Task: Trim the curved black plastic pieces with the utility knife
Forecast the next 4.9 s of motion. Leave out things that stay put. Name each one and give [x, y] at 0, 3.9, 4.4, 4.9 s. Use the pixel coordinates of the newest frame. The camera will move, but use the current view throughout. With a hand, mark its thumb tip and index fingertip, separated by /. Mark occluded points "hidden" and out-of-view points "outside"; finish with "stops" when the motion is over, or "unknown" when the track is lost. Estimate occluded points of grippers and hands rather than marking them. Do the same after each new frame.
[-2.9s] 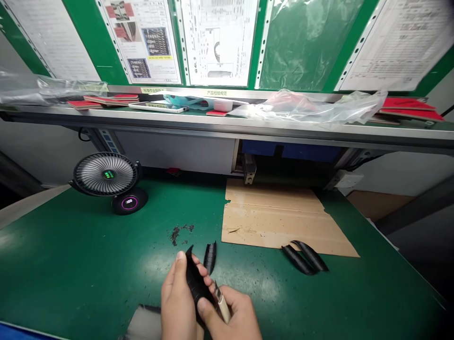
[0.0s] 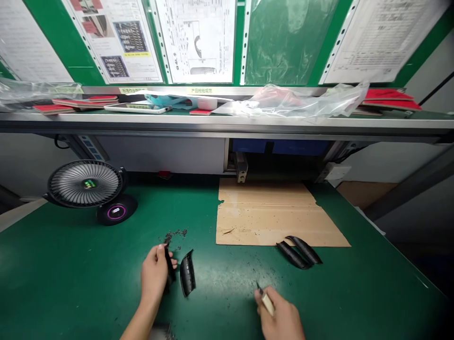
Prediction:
curved black plastic piece: [170, 264] [177, 259] stops
curved black plastic piece: [306, 250] [204, 301] [204, 304] [231, 286]
left hand: [166, 243]/[168, 246] [179, 261]/[178, 300] [179, 262]/[176, 304] [216, 255]/[219, 270]

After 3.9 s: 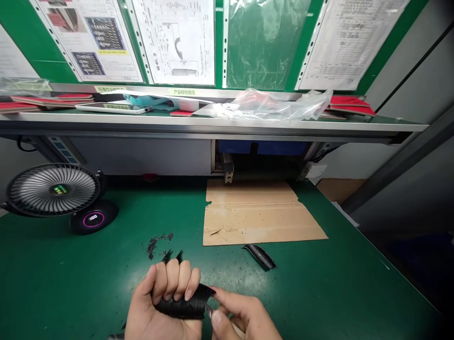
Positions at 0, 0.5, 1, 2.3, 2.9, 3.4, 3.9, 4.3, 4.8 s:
curved black plastic piece: [186, 303] [186, 306] [216, 287] [157, 339] outside [165, 328] [138, 336] outside outside
left hand: [158, 264]/[156, 305] [158, 266]/[154, 309] [199, 256]/[203, 271] outside [53, 328]/[56, 329] [57, 328]/[60, 328] [60, 327]/[64, 327] stops

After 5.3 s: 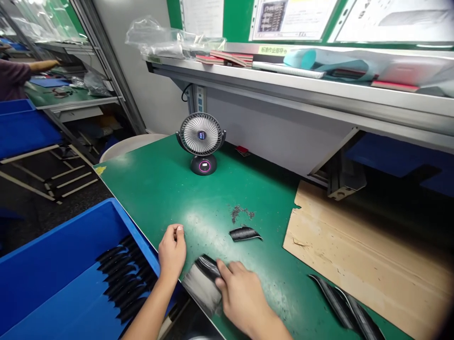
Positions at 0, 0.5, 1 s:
curved black plastic piece: [209, 267] [220, 290] [209, 266]

